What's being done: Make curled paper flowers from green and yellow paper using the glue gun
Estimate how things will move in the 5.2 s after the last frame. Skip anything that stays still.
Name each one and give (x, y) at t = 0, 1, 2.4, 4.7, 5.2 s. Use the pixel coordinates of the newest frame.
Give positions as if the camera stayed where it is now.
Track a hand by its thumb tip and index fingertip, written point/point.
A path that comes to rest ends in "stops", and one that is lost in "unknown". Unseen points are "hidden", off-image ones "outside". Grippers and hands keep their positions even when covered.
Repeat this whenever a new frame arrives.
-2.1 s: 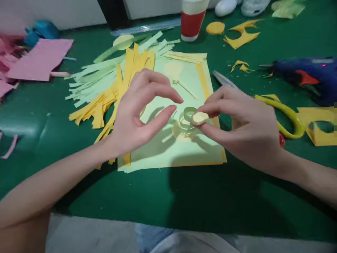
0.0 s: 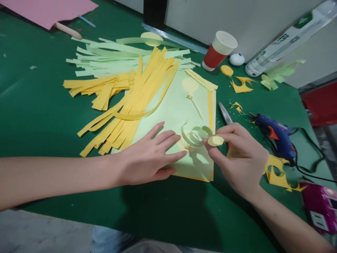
left hand: (173, 166)/(185, 153) (177, 164)/(174, 152) (177, 140)/(202, 119) (170, 134)/(174, 141) (168, 152)/(176, 159)

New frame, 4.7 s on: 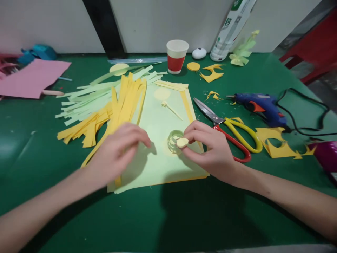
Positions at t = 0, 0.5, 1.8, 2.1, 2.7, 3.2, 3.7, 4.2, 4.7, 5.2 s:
green paper coil with yellow disc: (179, 141) (178, 139) (173, 135) stops
curved yellow paper strip: (141, 111) (141, 111) (141, 111) (141, 111) (141, 111) (141, 111) (141, 111) (140, 119) stops
left hand: (146, 149)/(155, 153) (154, 165)/(164, 168) (159, 164)/(166, 151) unknown
right hand: (182, 143)/(182, 150) (181, 140)/(181, 147) (176, 137)/(179, 144) (175, 137)/(179, 144) (173, 135)/(173, 140) (172, 134)/(176, 141) stops

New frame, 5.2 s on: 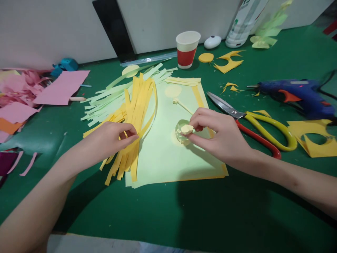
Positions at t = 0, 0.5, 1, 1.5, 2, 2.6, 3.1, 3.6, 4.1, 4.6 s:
curved yellow paper strip: (152, 118) (139, 108) (137, 113) (138, 115) (138, 116) (138, 115) (131, 112) hidden hidden hidden
left hand: (140, 136)/(136, 140) (128, 119)/(127, 121) (119, 129)/(114, 137) unknown

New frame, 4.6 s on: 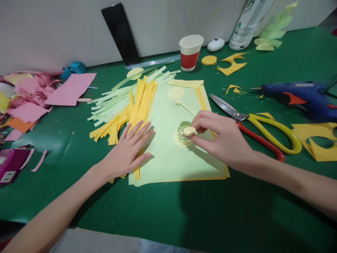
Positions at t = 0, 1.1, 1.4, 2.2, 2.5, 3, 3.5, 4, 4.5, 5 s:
left hand: (152, 154)/(157, 130) (172, 165)/(175, 149) (185, 172)/(186, 148) (185, 177)/(187, 148) (172, 139)/(172, 139) (175, 135)/(177, 139) (175, 135)/(178, 140) (178, 135)/(180, 137) (184, 135)/(189, 135) (184, 135)/(186, 136)

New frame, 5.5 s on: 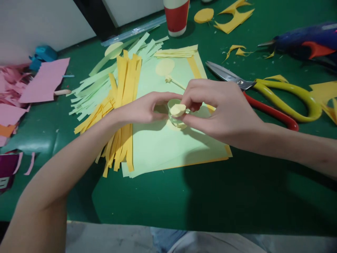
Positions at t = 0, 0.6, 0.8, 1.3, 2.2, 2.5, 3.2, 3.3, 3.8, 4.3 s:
left hand: (170, 119)/(185, 114) (156, 109)/(173, 87) (154, 122)/(174, 97) (156, 124)/(174, 92) (184, 160)/(185, 130) (186, 159)/(188, 128) (190, 163)/(191, 126) (189, 162)/(191, 126) (192, 164)/(190, 126) (192, 164)/(191, 125)

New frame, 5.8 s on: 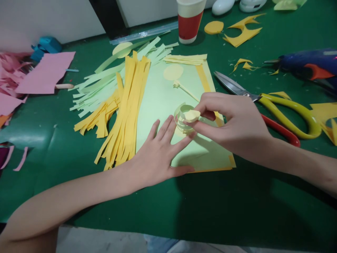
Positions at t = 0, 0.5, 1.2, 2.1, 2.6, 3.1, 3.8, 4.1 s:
left hand: (197, 172)/(196, 132) (194, 169)/(196, 131) (195, 170)/(196, 134) (184, 150)/(195, 133) stops

